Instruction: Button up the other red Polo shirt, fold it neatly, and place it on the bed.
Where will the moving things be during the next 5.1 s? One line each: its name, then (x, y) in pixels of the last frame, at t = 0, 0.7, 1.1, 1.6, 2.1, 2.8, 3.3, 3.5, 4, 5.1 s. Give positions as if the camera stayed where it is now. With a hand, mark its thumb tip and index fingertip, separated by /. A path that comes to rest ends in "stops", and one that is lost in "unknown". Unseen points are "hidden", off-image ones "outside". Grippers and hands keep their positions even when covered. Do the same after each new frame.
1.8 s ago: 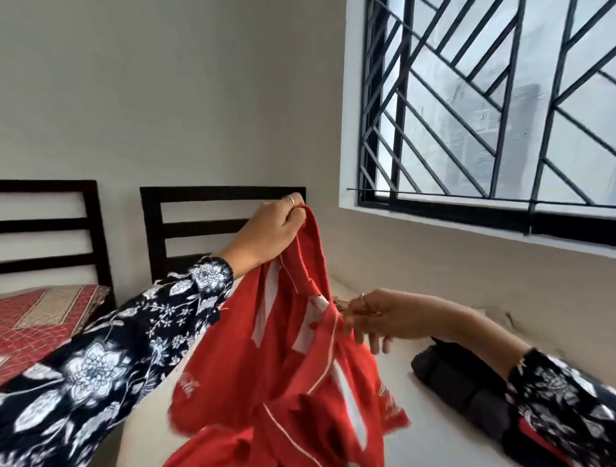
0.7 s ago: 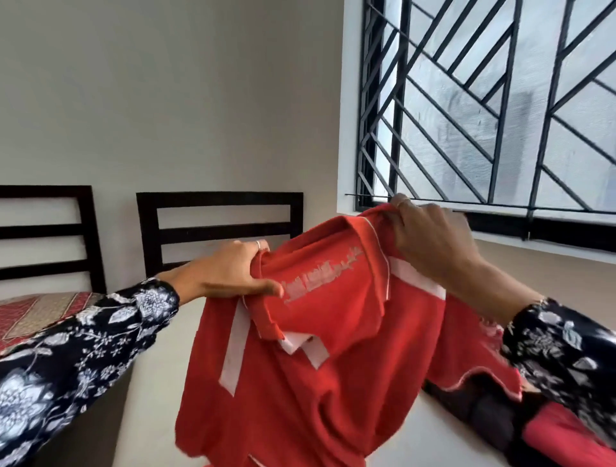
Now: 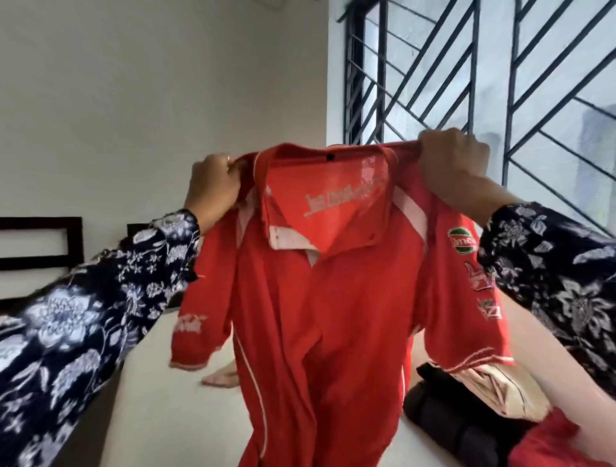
red polo shirt with white trim: (322, 327) (298, 255) (271, 391) outside outside outside outside outside outside outside
left hand: (244, 157)/(240, 179) outside (221, 246)/(189, 260) (226, 394)/(222, 405) outside outside outside outside outside outside
right hand: (439, 148)/(431, 144) outside (364, 233)/(370, 251) (336, 385)/(332, 391) outside outside outside outside outside outside

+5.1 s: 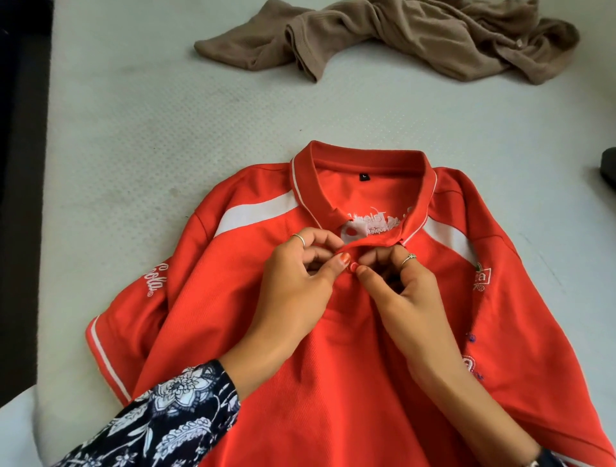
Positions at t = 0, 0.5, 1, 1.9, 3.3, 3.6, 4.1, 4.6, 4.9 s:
red polo shirt with white trim: (342, 366) (354, 355) (352, 352) (346, 327) (355, 330) (359, 330) (348, 337) (334, 373) (357, 403)
left hand: (346, 256)/(347, 249) (350, 262)/(358, 243) (360, 228)/(360, 214) (366, 226)/(371, 223) (354, 212)/(344, 208) (355, 216)/(356, 199) (346, 236)/(350, 196) (202, 269)/(216, 228) (172, 307)/(161, 279)
right hand: (352, 266)/(354, 268) (386, 234)/(376, 255) (389, 248)/(396, 244) (367, 227)/(374, 232) (363, 224)/(358, 225) (363, 223)/(363, 227) (356, 228)/(358, 232) (406, 368)/(419, 327) outside

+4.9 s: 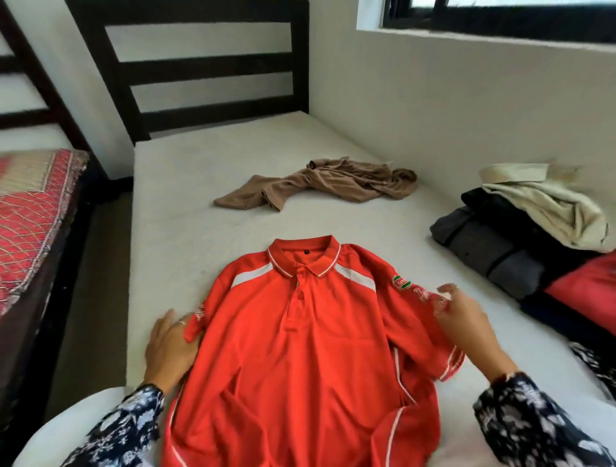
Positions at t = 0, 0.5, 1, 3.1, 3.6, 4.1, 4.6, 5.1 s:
red polo shirt with white trim: (308, 371) (301, 374) (313, 407) hidden hidden (302, 270) (302, 279) (295, 300)
left hand: (200, 332)/(193, 320) (134, 231)/(129, 248) (336, 291)/(336, 281) unknown
right hand: (438, 308)/(438, 294) (493, 267)/(494, 277) (342, 271)/(346, 257) unknown

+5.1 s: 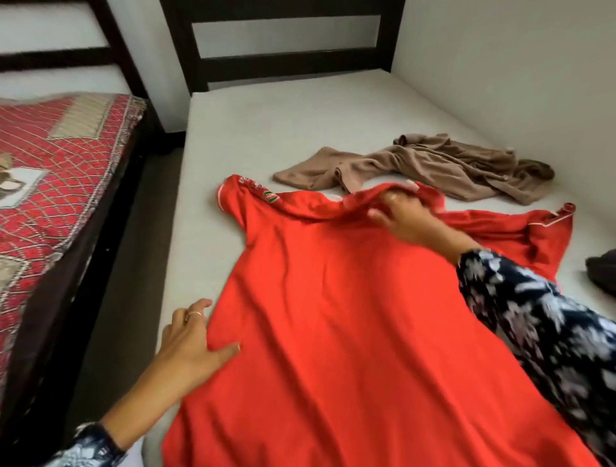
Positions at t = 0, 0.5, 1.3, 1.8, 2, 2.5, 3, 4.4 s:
red polo shirt with white trim: (371, 337) (364, 333) (310, 317) hidden hidden hidden (477, 419) (465, 432)
left hand: (238, 350)/(209, 303) (218, 410)/(196, 382) (180, 461)/(173, 452) unknown
right hand: (363, 212)/(372, 200) (325, 239)/(329, 239) (240, 227)/(239, 215) unknown

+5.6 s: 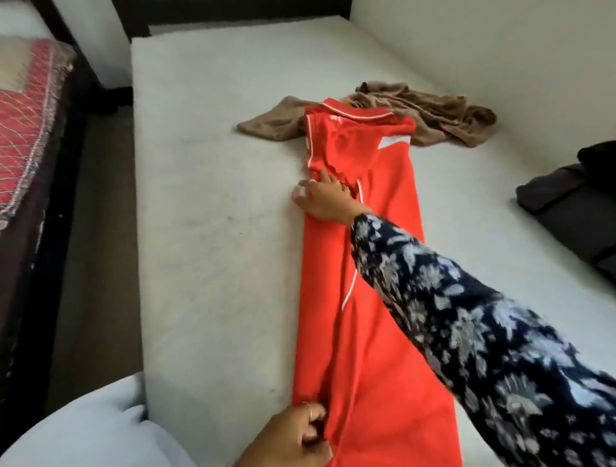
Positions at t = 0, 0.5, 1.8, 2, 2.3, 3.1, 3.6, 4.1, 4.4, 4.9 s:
red polo shirt with white trim: (366, 289) (355, 275) (386, 277) (372, 259) (366, 257) (369, 253) (368, 251) (372, 253) (386, 286) (411, 448)
left hand: (337, 450)/(342, 425) (308, 387)/(297, 396) (318, 210)/(339, 235) (322, 273)/(302, 274) (327, 332)/(317, 333) (335, 245)/(337, 235) (338, 263)/(331, 268) (348, 366)/(328, 301) (356, 418)/(346, 354) (425, 425)/(436, 425)
right hand: (292, 200)/(298, 188) outside/(341, 425) (511, 228)/(473, 244) (440, 298)/(437, 300) (409, 318)/(431, 303) (401, 255)/(399, 220) (416, 265)/(428, 240) (419, 405)/(393, 345) (466, 423)/(415, 400) outside

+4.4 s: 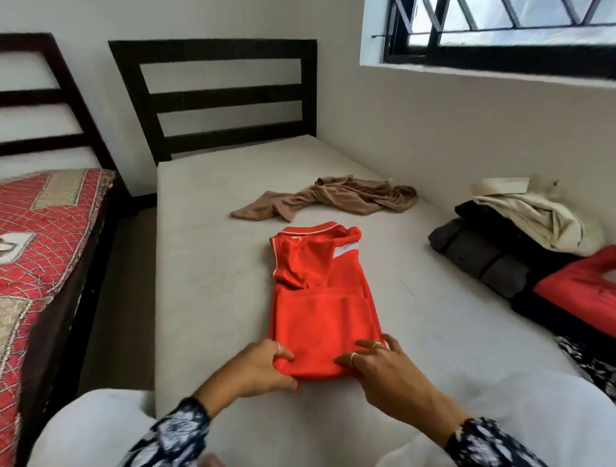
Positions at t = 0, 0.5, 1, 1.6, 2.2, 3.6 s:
red polo shirt with white trim: (322, 303) (327, 388) (331, 340) (328, 332) (396, 317) outside
left hand: (299, 383)/(297, 350) (330, 367)/(347, 380) (266, 329)/(301, 350) (295, 347)/(304, 357) (284, 283)/(294, 286) (388, 317)/(394, 325)
right hand: (369, 380)/(341, 374) (366, 462)/(351, 457) (341, 266)/(335, 270) (323, 383)/(316, 348) (402, 282)/(403, 288) (591, 337)/(584, 331)

